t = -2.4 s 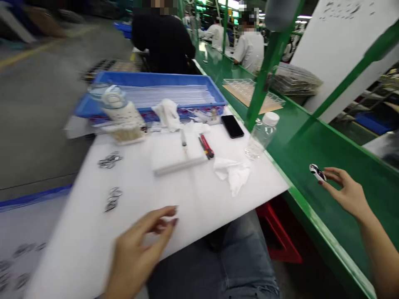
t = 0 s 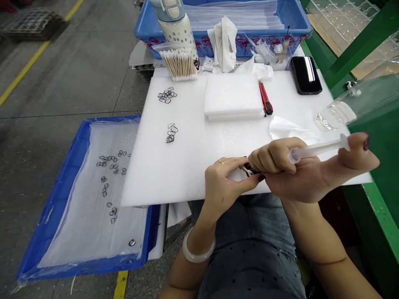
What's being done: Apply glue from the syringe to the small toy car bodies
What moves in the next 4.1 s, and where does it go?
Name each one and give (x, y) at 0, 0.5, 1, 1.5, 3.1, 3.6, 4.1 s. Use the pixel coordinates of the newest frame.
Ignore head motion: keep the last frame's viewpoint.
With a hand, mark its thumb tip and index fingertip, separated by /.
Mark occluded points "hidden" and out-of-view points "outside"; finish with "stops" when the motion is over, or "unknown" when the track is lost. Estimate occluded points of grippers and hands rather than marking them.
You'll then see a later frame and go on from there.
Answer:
black and white toy car body: (250, 169) (251, 169) (251, 169) (254, 173) hidden (240, 160) (240, 160)
clear glue syringe: (309, 152) (308, 153) (308, 155) (359, 31) (247, 68) stops
white wiping tissue: (289, 129) (289, 129) (289, 129) (289, 129) (301, 185) (385, 156) outside
left hand: (260, 174)/(257, 166) (261, 175)/(256, 166) (261, 174)/(256, 164) (263, 184)/(255, 164) (307, 149)/(285, 175) (182, 129)/(182, 132) (172, 125)/(169, 132)
right hand: (370, 113)/(300, 169) (369, 120)/(298, 172) (300, 138)/(294, 174) (346, 3)/(278, 83) (310, 165)/(301, 178) unknown

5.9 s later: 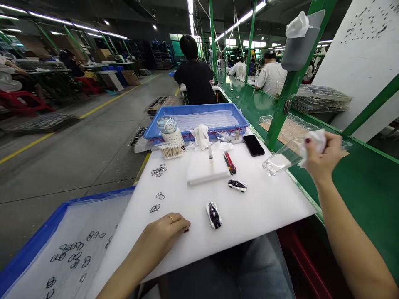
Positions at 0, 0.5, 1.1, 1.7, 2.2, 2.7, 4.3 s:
white wiping tissue: (315, 143) (286, 167) (291, 170) (287, 142) (308, 166) (308, 183) (222, 226)
clear plastic bottle with white cap: (288, 154) (291, 150) (290, 156) (269, 155) (270, 151) stops
small black ring-shaped trim: hidden hidden hidden (210, 212) (207, 215) (208, 215) (200, 221)
left hand: (182, 223)/(189, 226) (180, 222)/(186, 228) (184, 220)/(188, 227) (207, 212)/(212, 211) (204, 215)/(210, 214) (203, 215)/(209, 214) (199, 218)/(202, 217)
right hand: (309, 139)/(318, 135) (289, 153)/(281, 151) (295, 157)/(291, 159) (276, 135)/(277, 132) (316, 152)/(314, 153) (302, 149)/(304, 167) (209, 226)/(205, 221)

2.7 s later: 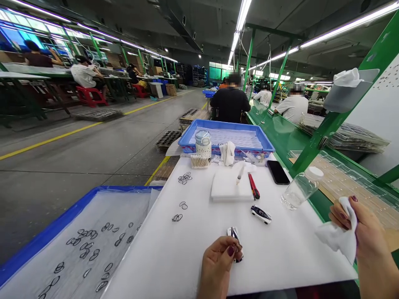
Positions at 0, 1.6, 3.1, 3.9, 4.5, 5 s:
black and white toy car body: (235, 241) (235, 241) (235, 242) (234, 246) (235, 244) (335, 250)
white wiping tissue: (340, 233) (235, 260) (248, 253) (249, 245) (300, 232) (300, 232)
small black ring-shaped trim: (237, 247) (229, 251) hidden hidden hidden hidden
left hand: (234, 245)/(237, 245) (230, 248)/(228, 245) (232, 249)/(233, 235) (235, 257)/(238, 228) (245, 269)/(236, 224) (251, 229)/(266, 223)
right hand: (347, 195)/(348, 216) (241, 262)/(235, 254) (242, 241)/(240, 242) (255, 240)/(248, 239) (274, 226)/(275, 218) (326, 249)/(334, 233)

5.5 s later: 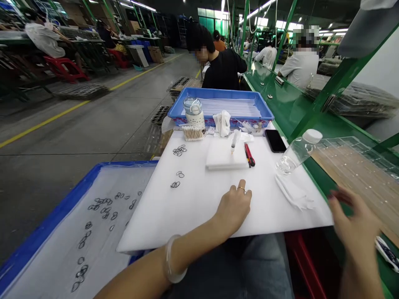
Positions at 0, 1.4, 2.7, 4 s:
clear glue syringe: (234, 140) (265, 181) (276, 185) (232, 147)
white wiping tissue: (294, 192) hidden hidden (285, 185)
left hand: (240, 200)/(246, 199) (252, 206)/(246, 199) (252, 208)/(243, 196) (176, 186)/(180, 183)
right hand: (329, 200)/(335, 188) (256, 173)/(239, 187) (248, 186)/(263, 197) (284, 178)/(287, 186)

